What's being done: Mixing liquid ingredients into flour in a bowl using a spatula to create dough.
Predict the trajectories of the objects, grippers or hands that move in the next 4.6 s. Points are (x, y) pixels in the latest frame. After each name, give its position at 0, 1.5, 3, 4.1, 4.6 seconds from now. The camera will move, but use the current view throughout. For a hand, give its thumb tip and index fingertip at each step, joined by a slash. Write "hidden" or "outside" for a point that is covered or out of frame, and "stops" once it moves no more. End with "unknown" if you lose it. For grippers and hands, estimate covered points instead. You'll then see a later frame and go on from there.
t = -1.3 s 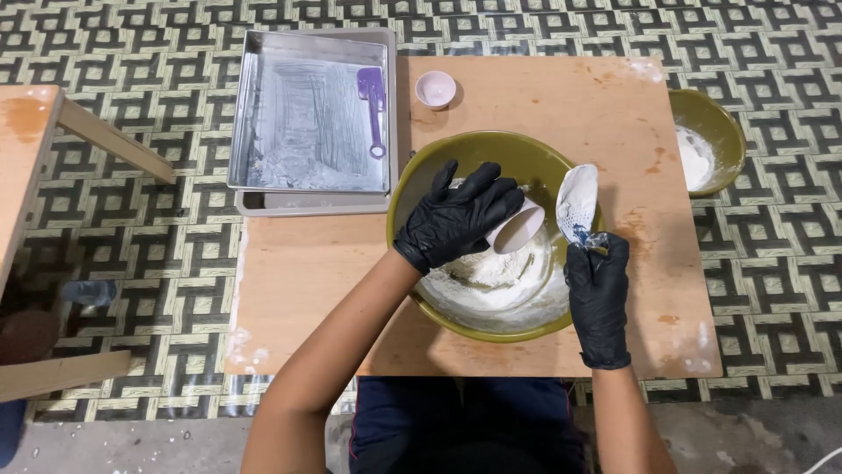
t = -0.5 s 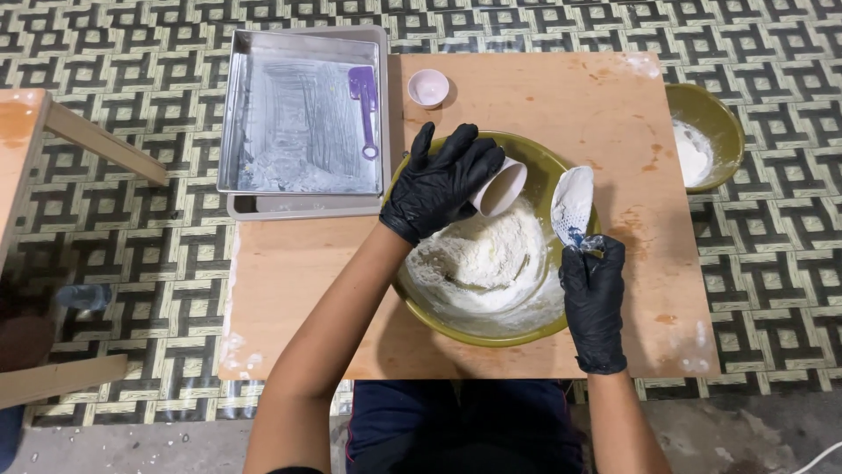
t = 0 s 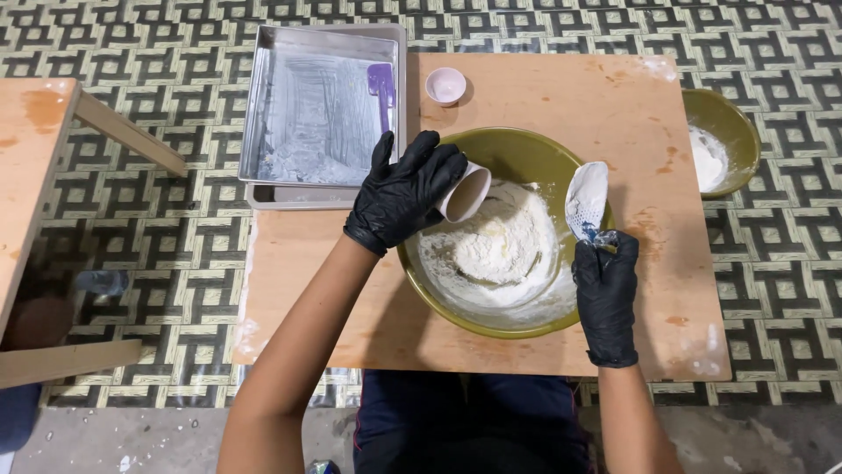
tall pink plastic cup: (463, 191) (522, 198) (512, 218) (419, 79) (445, 107)
white spatula with blue handle: (587, 212) (588, 213) (589, 215) (595, 222) (595, 229)
left hand: (438, 213)/(463, 160) (488, 217)/(524, 165) (482, 236)/(511, 180) (435, 108)/(401, 71) (450, 133)/(430, 98)
right hand: (581, 246)/(600, 239) (584, 246)/(601, 239) (584, 247)/(601, 244) (591, 255)/(607, 249) (591, 264)/(608, 252)

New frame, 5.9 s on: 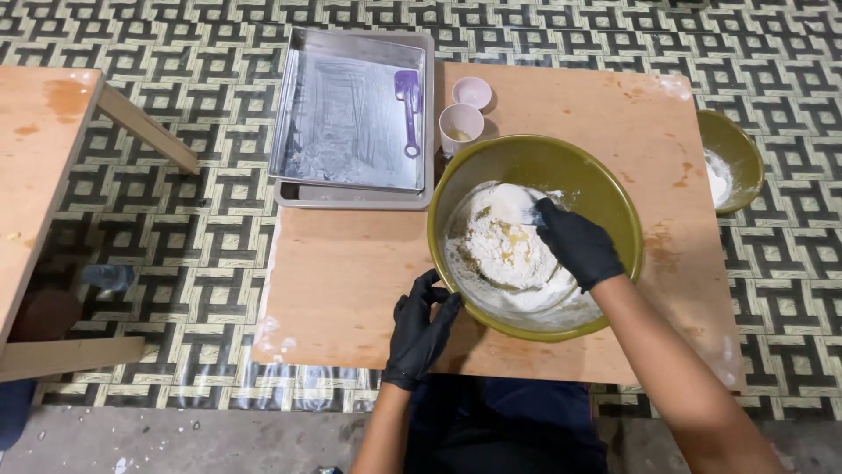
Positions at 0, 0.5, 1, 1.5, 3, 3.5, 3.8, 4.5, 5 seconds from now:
white spatula with blue handle: (524, 209) (545, 217) (547, 216) (563, 292) (498, 285) (522, 223) (538, 280) (508, 252) (509, 243)
right hand: (541, 230)/(542, 205) (570, 233)/(561, 207) (576, 233)/(564, 210) (576, 296)/(576, 285) (510, 289)/(506, 282) (537, 239)/(532, 229) (565, 274)/(560, 271) (527, 264)/(519, 258) (529, 254)/(522, 249)

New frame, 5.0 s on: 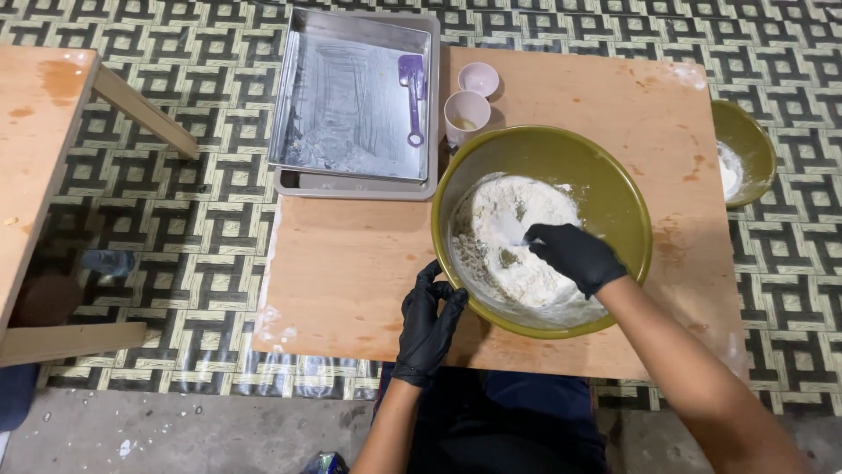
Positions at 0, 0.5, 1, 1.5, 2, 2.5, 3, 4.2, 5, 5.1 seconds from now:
white spatula with blue handle: (513, 236) (507, 216) (502, 216) (525, 222) (518, 222) (515, 227) (585, 281) (494, 247) (533, 220) (516, 236)
right hand: (533, 247)/(527, 242) (524, 225)/(520, 219) (524, 221)/(521, 219) (546, 222)/(544, 214) (540, 224)/(539, 220) (538, 229)/(533, 224) (602, 278)/(593, 259) (511, 255)/(505, 246) (558, 231)/(549, 227) (534, 245)/(527, 239)

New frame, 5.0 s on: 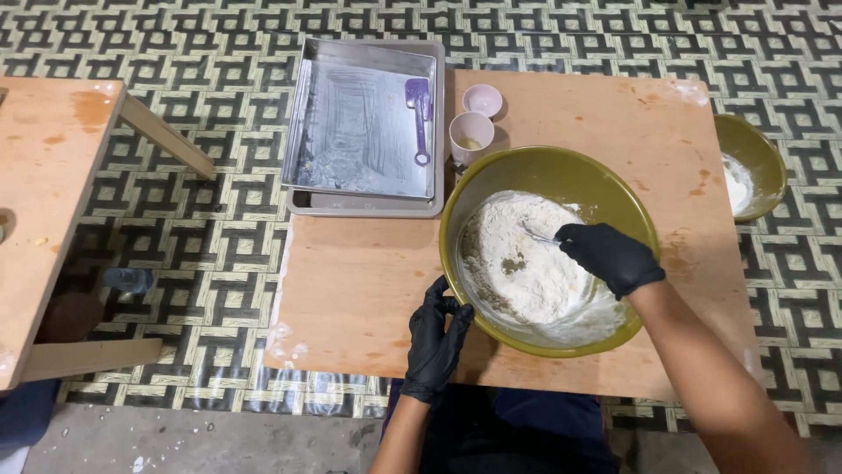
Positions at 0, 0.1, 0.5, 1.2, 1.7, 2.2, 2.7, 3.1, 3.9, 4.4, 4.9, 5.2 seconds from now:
white spatula with blue handle: (539, 234) (523, 250) (535, 242) (524, 258) (521, 218) (547, 222) (545, 207) (578, 288) (508, 266) (505, 253) (518, 251) (490, 266)
left hand: (474, 305)/(456, 277) (467, 305)/(455, 280) (465, 305)/(450, 275) (466, 307)/(453, 276) (472, 307)/(454, 277) (473, 307)/(456, 278) (473, 307)/(459, 284) (470, 302)/(462, 295) (471, 301)/(461, 304) stops
right hand: (565, 245)/(556, 241) (541, 259)/(535, 253) (555, 248)/(549, 241) (551, 263)/(544, 256) (554, 210)/(541, 209) (582, 221)/(569, 210) (577, 204)/(570, 199) (589, 282)/(582, 271) (529, 275)/(523, 267) (524, 263)/(518, 247) (538, 255)/(532, 248) (503, 277)/(501, 262)

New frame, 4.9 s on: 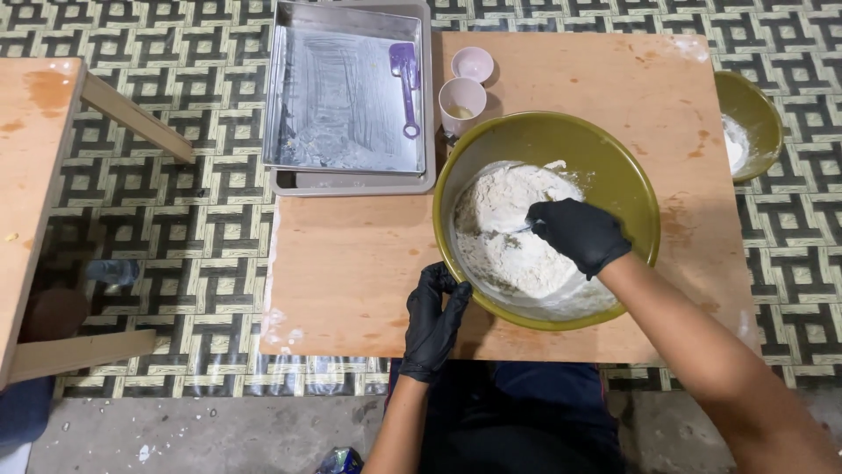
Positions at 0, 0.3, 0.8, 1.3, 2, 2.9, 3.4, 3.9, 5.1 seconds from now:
white spatula with blue handle: (514, 225) (487, 242) (497, 243) (546, 242) (510, 208) (519, 212) (526, 205) (499, 230) (503, 249)
right hand: (535, 228)/(529, 221) (501, 252)/(498, 237) (514, 249)/(509, 231) (566, 241)/(562, 229) (528, 218)/(527, 211) (540, 226)/(531, 217) (547, 211)/(543, 193) (516, 243)/(512, 226) (525, 255)/(516, 237)

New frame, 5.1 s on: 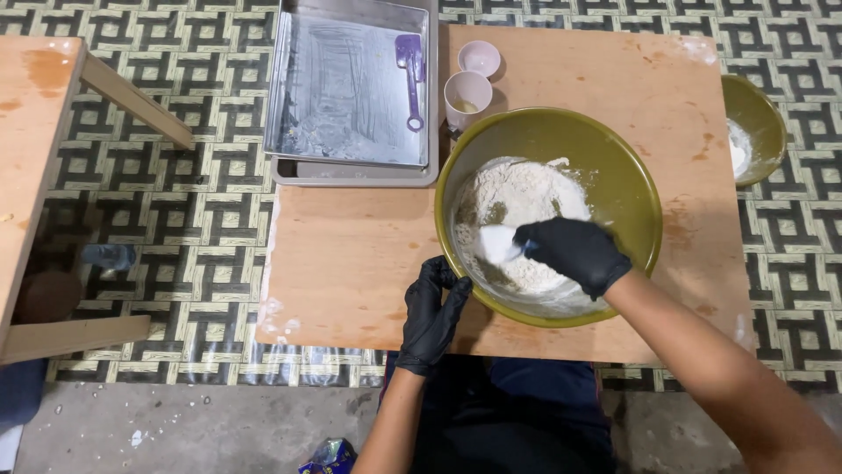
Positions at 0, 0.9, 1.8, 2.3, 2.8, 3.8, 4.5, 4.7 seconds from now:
white spatula with blue handle: (504, 245) (506, 226) (524, 241) (535, 216) (521, 227) (486, 217) (504, 240) (533, 214)
right hand: (525, 252)/(516, 234) (533, 240)/(527, 226) (549, 252)/(540, 237) (554, 228)/(549, 217) (544, 238)/(534, 225) (506, 226)/(499, 214) (526, 250)/(519, 240) (552, 229)/(544, 213)

